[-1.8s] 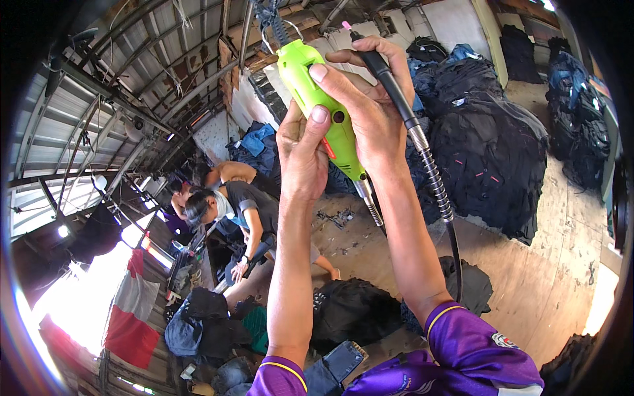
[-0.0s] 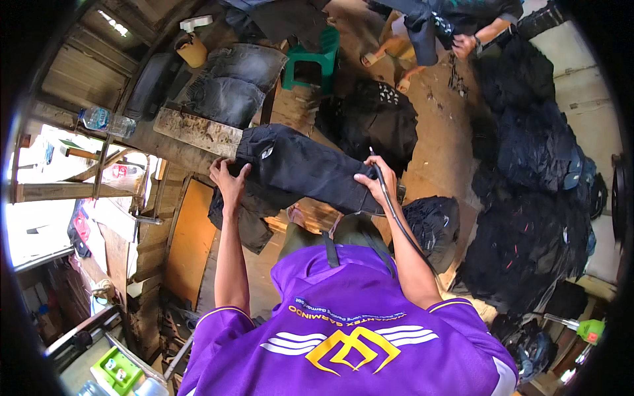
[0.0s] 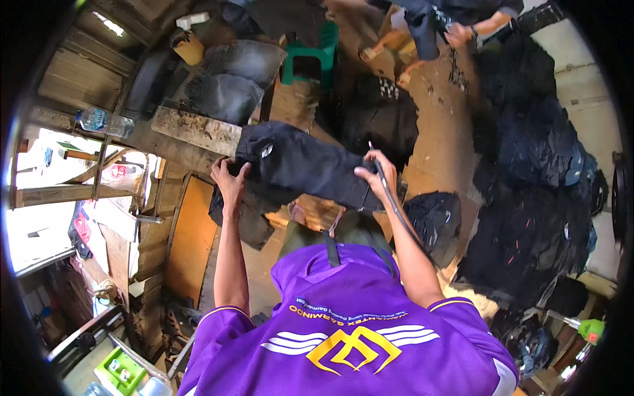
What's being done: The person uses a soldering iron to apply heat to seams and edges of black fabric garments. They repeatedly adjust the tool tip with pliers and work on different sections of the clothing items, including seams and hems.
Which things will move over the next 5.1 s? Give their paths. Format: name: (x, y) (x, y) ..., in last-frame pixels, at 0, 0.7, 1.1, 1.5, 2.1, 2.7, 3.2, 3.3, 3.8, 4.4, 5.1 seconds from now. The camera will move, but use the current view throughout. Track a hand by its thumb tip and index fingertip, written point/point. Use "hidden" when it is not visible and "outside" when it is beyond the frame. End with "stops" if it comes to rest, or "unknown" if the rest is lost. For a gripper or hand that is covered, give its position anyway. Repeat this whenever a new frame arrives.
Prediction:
black rotary tool handpiece with pink tip: (379, 170) (422, 115) (366, 170) (372, 175) (354, 172) (344, 163) (327, 173) (324, 172) (317, 171) stops
black shorts: (302, 164) (376, 158) (320, 168) (320, 168) (297, 160) (300, 160) (289, 153) (288, 150) (287, 147) (293, 154) (294, 155)
left hand: (248, 166)/(231, 161) (321, 149)/(313, 148) (301, 163)/(252, 145) (301, 171)/(280, 167) (268, 147)/(237, 132) (288, 166)/(292, 153) (299, 176)/(290, 156) (301, 177)/(288, 154) stops
right hand: (360, 171)/(370, 160) (410, 107)/(417, 103) (350, 177)/(357, 164) (351, 168)/(365, 157) (334, 162)/(346, 154) (338, 161)/(333, 148) (318, 173)/(310, 164) (315, 172)/(307, 164) (310, 171)/(300, 164) (314, 172)/(304, 165) (316, 168)/(303, 160)

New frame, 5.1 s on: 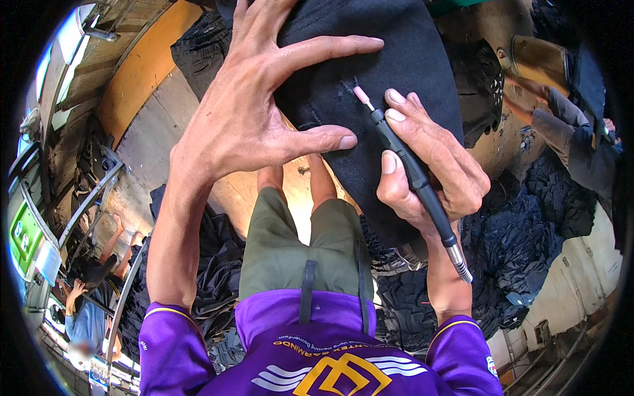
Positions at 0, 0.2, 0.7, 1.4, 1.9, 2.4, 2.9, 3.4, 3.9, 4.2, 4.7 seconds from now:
black rotary tool handpiece with pink tip: (411, 168) (412, 176) (420, 201) (425, 226) (431, 205) (445, 215) (465, 221) (441, 262) (415, 269) (423, 270) (415, 270)
black shorts: (383, 74) (384, 75) (389, 90) (393, 107) (390, 109) (387, 110) (373, 96) (370, 139) (361, 152) stops
right hand: (402, 150)/(395, 109) (403, 158)/(398, 119) (414, 185)/(414, 152) (415, 207)/(417, 175) (413, 186)/(418, 158) (435, 202)/(443, 177) (456, 202)/(468, 186) (428, 250)/(441, 239) (402, 258)/(414, 247) (409, 260)/(421, 249) (400, 258)/(413, 246)

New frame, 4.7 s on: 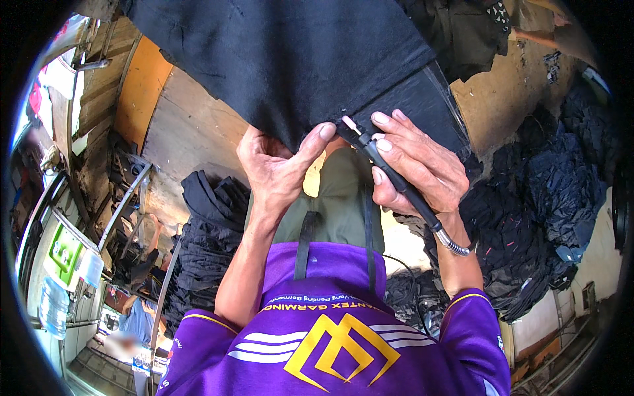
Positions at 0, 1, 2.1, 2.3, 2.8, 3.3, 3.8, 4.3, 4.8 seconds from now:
black rotary tool handpiece with pink tip: (396, 178) (420, 162) (410, 170) (414, 168) (424, 161) (417, 167) (423, 163) (424, 167) (439, 154)
black shorts: (287, 54) (291, 57) (291, 50) (292, 49) (287, 47) (284, 41) (282, 40) (280, 41) (284, 44)
left hand: (328, 129)/(301, 99) (327, 128)/(299, 98) (315, 112)/(300, 108) (315, 110)/(301, 112) (312, 111)/(298, 106) (311, 103)/(308, 100) (311, 100)/(315, 94) (310, 95)/(307, 90) (311, 97)/(303, 89)
right hand: (375, 166)/(378, 139) (407, 144)/(412, 118) (388, 156)/(395, 130) (394, 150)/(403, 126) (406, 143)/(417, 117) (399, 148)/(408, 123) (409, 143)/(419, 119) (404, 149)/(413, 122) (423, 138)/(435, 110)

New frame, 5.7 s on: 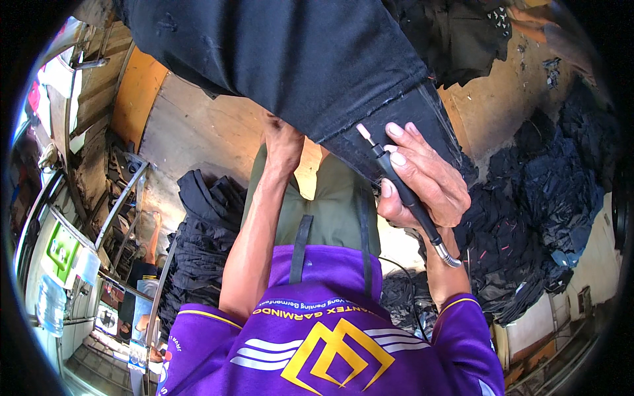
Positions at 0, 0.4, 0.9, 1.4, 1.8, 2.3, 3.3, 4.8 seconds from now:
black rotary tool handpiece with pink tip: (403, 191) (397, 186) (516, 163) (447, 109) (474, 245) (430, 260) (409, 254) (413, 124)
black shorts: (282, 54) (280, 53) (241, 4) (282, 19) (431, 201) (313, 179) hidden hidden
left hand: (305, 104)/(300, 94) (303, 102)/(297, 92) (149, 44)/(110, 46) outside (444, 149)/(437, 136) (306, 177)/(300, 152) (189, 129)/(195, 112) outside
right hand: (390, 171)/(395, 148) (381, 170)/(386, 146) (511, 124)/(507, 105) (435, 72)/(458, 65) (483, 223)/(493, 227) (431, 246)/(438, 242) (417, 238)/(425, 241) (387, 67)/(452, 79)

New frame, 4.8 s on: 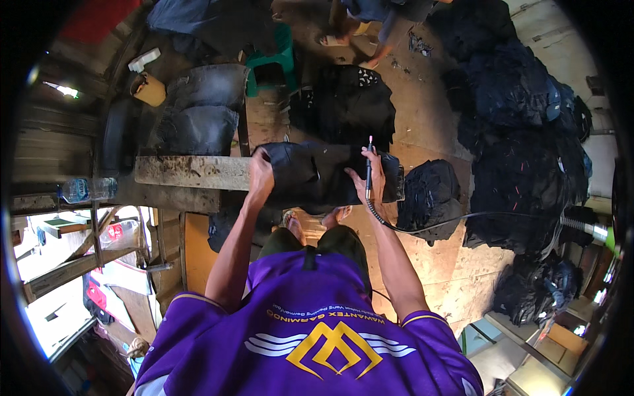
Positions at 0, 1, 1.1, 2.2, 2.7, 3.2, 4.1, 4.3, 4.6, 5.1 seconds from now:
black rotary tool handpiece with pink tip: (369, 173) (370, 164) (371, 164) (332, 174) (334, 176) (339, 176) (336, 170) (338, 170) (341, 171) (347, 172)
left hand: (278, 159)/(275, 155) (314, 187)/(305, 169) (312, 188)/(304, 171) (303, 180)/(292, 158) stops
right hand: (349, 167)/(364, 151) (351, 158)/(353, 149) (357, 157)/(354, 151) (321, 176)/(315, 165) (325, 177)/(316, 169) (332, 176)/(322, 169) (327, 170)/(318, 161) (329, 170)/(321, 162) (332, 170)/(325, 162) (336, 171)/(330, 164)

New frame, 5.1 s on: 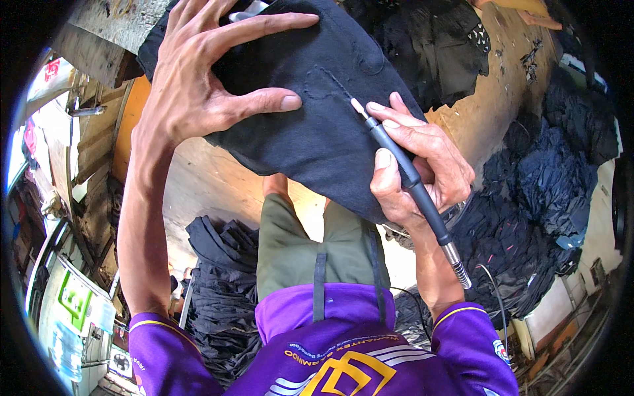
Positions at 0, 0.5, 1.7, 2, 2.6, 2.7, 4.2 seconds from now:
black rotary tool handpiece with pink tip: (408, 173) (421, 193) (421, 188) (421, 194) (431, 208) (458, 216) (397, 217)
black shorts: (302, 109) (328, 113) (334, 119) (336, 120) (338, 120) (325, 109) (281, 98)
left hand: (297, 104)/(307, 28) (340, 150)/(356, 52) (348, 155)/(360, 65) (351, 154)/(363, 63) (334, 138)/(336, 53) (333, 95)/(336, 8) (446, 82)/(434, 61)
right hand: (386, 147)/(388, 122) (403, 172)/(409, 148) (400, 168)/(412, 149) (400, 172)/(412, 151) (419, 190)/(433, 169) (447, 201)/(462, 178) (366, 192)/(374, 195)

